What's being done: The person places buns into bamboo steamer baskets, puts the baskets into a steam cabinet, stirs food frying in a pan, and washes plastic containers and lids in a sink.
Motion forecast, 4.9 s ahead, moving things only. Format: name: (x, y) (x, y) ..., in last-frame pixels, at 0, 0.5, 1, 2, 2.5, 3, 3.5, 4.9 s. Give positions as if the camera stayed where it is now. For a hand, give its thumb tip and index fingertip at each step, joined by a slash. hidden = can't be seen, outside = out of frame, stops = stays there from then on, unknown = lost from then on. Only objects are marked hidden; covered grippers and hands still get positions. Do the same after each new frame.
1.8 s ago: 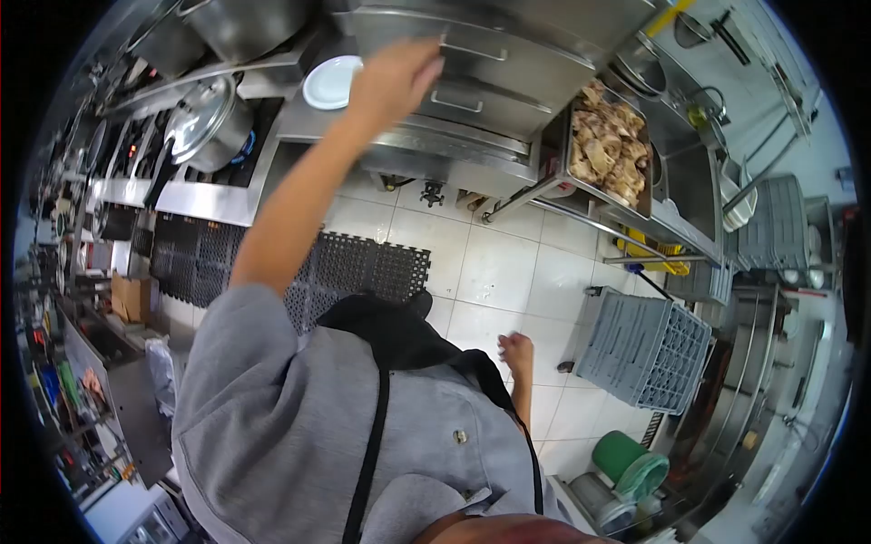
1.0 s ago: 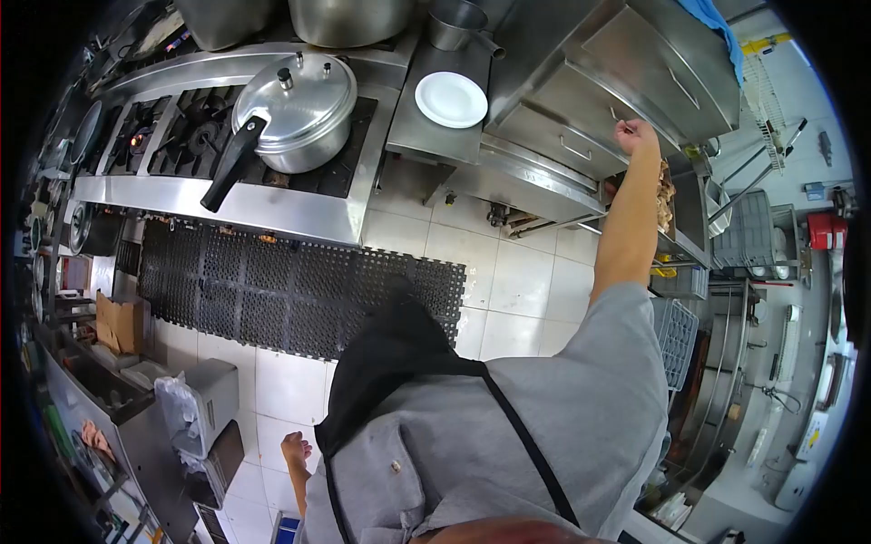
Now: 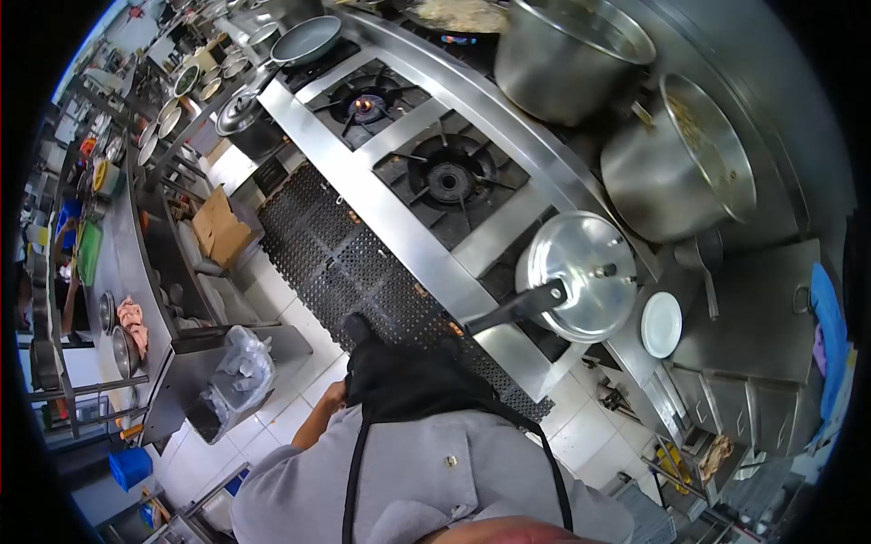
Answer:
battered fried meat pieces: (460, 15) (460, 15) (460, 15) (460, 15) (460, 15) (451, 11) (444, 5) (418, 1)
left hand: (348, 375)/(351, 386) (255, 310)/(253, 301) (218, 242)/(220, 241) (227, 147)/(229, 149) (223, 156)/(224, 159) stops
right hand: (510, 420)/(509, 426) (347, 232)/(355, 234) outside (443, 15)/(456, 18) (431, 22)/(429, 24) (427, 19)/(426, 22) (420, 18)/(425, 21) (401, 10)/(409, 6)

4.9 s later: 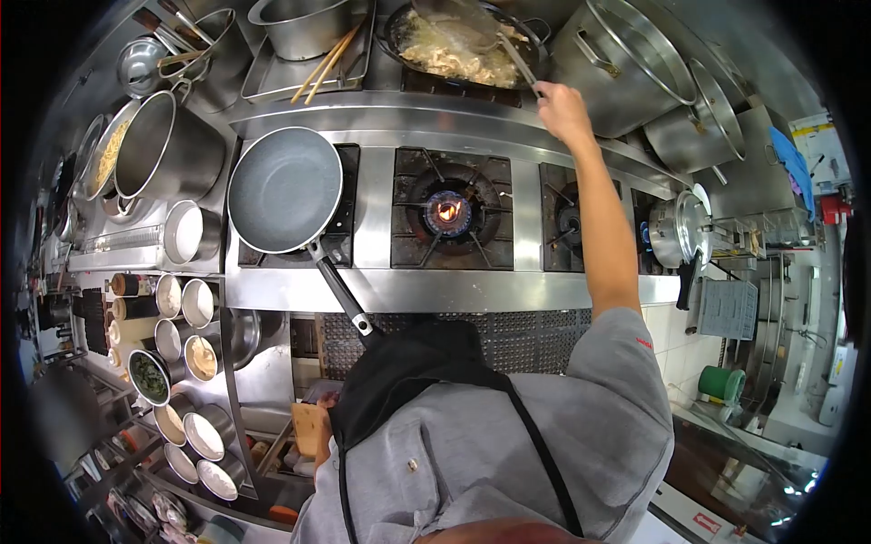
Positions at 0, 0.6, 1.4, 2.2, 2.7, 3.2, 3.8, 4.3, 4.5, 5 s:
metal mesh strainer with handle: (463, 26) (469, 22) (479, 40) (477, 34) (502, 17) (286, 25) (149, 400) hidden hidden hidden
battered fried meat pieces: (457, 53) (459, 46) (466, 46) (481, 50) (465, 43) hidden hidden hidden hidden hidden
left hand: (329, 399)/(332, 401) (325, 401)/(329, 403) (322, 406)/(328, 409) (333, 401)/(340, 405) (345, 410)/(353, 414) (392, 444)/(395, 445) outside outside outside outside
right hand: (546, 102)/(537, 88) (536, 102)/(531, 90) (526, 113)/(522, 99) (543, 143)/(534, 121) (548, 127)/(544, 104) outside (188, 431)/(172, 430) outside/(203, 543) outside (193, 526)/(187, 522)

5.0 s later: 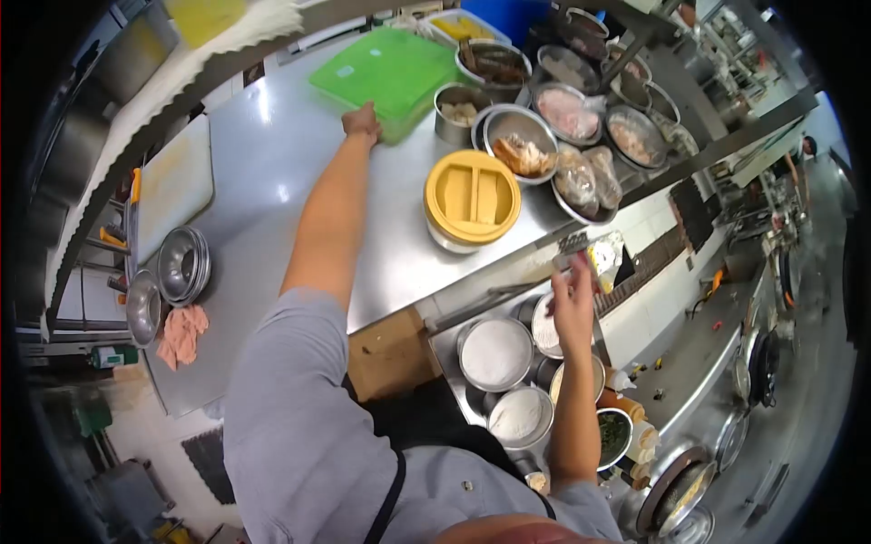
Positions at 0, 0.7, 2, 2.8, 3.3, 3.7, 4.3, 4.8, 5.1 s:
green plastic lid: (384, 73) (298, 190) (105, 484) hidden hidden outside outside stops
clear rectangular plastic container: (388, 99) (309, 220) (111, 474) outside outside stops
left hand: (373, 104)/(367, 110) (275, 228)/(278, 223) (119, 508)/(119, 504) unknown
right hand: (549, 276)/(563, 259) (325, 498)/(331, 488) (97, 459)/(99, 458) unknown

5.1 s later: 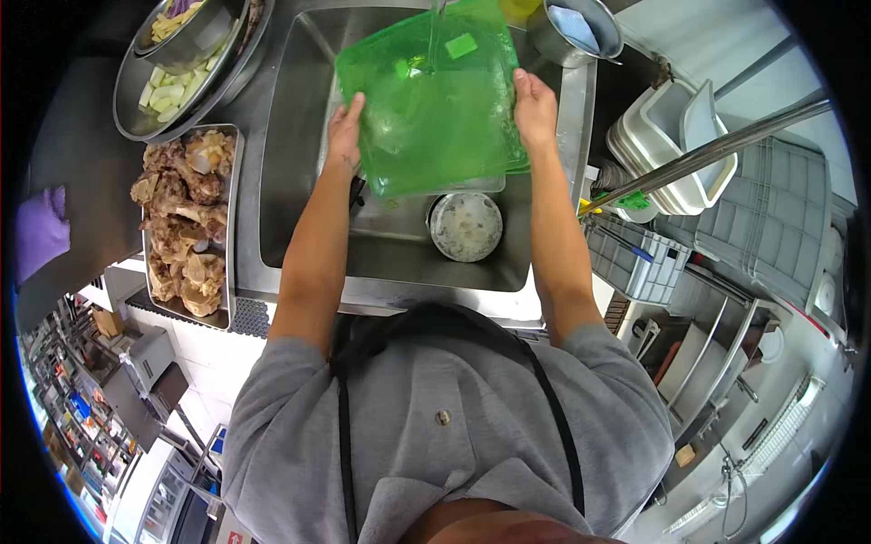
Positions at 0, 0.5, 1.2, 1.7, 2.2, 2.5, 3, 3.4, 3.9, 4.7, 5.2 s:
green plastic lid: (433, 103) (406, 99) (437, 132) (401, 118) (96, 342) (131, 277) (148, 217) stops
clear rectangular plastic container: (433, 143) (433, 143) (433, 143) (433, 143) (433, 130) (440, 130) (439, 135) (453, 166) (402, 139) (431, 128) (445, 92)
left hand: (359, 98)/(366, 102) (326, 131)/(348, 134) (368, 135)/(378, 115) (350, 139)/(357, 120) (155, 328)/(147, 317) (147, 316)/(148, 308) (151, 309)/(158, 313) (134, 307)/(131, 315) (343, 135)/(345, 132) (369, 134)/(370, 118) (374, 99)/(373, 83)
right hand: (517, 73)/(510, 85) (478, 71)/(484, 77) (469, 115)/(486, 84) (401, 121)/(413, 88) (464, 156)/(487, 147) (481, 139)/(507, 126) (505, 124)/(513, 121) (527, 142)/(534, 132) (479, 133)/(483, 113) (436, 88)/(459, 74) (453, 124)/(459, 112)

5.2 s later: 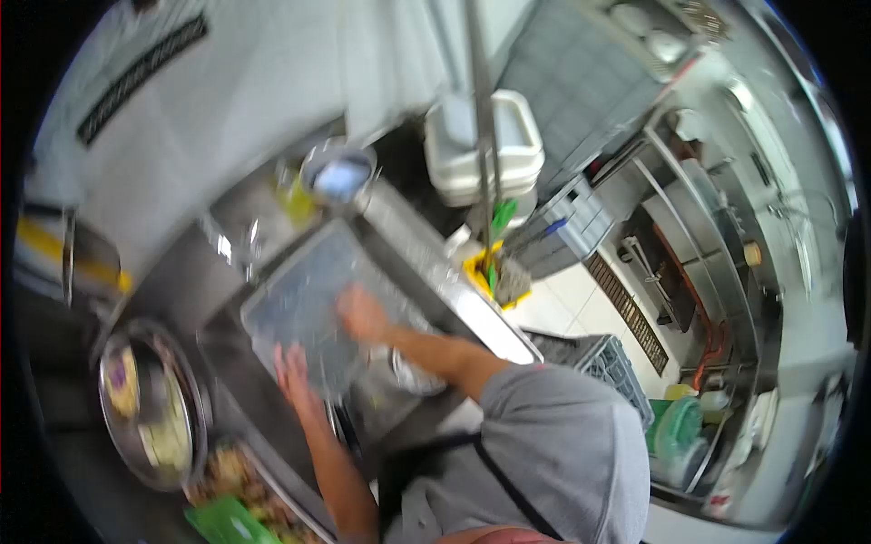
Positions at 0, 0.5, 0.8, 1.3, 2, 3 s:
clear rectangular plastic container: (320, 310) (309, 308) (305, 318) (295, 359) (312, 354) (315, 359)
left hand: (290, 354)/(280, 343) (284, 352)/(281, 340) (287, 358)/(281, 349) (275, 391)/(269, 384) (277, 387)/(269, 382) (273, 397)/(280, 399)
right hand: (348, 320)/(342, 309) (346, 350)/(340, 349) (341, 313)/(338, 311) (339, 319)/(330, 313) (345, 312)/(342, 305) (341, 302)/(341, 303)

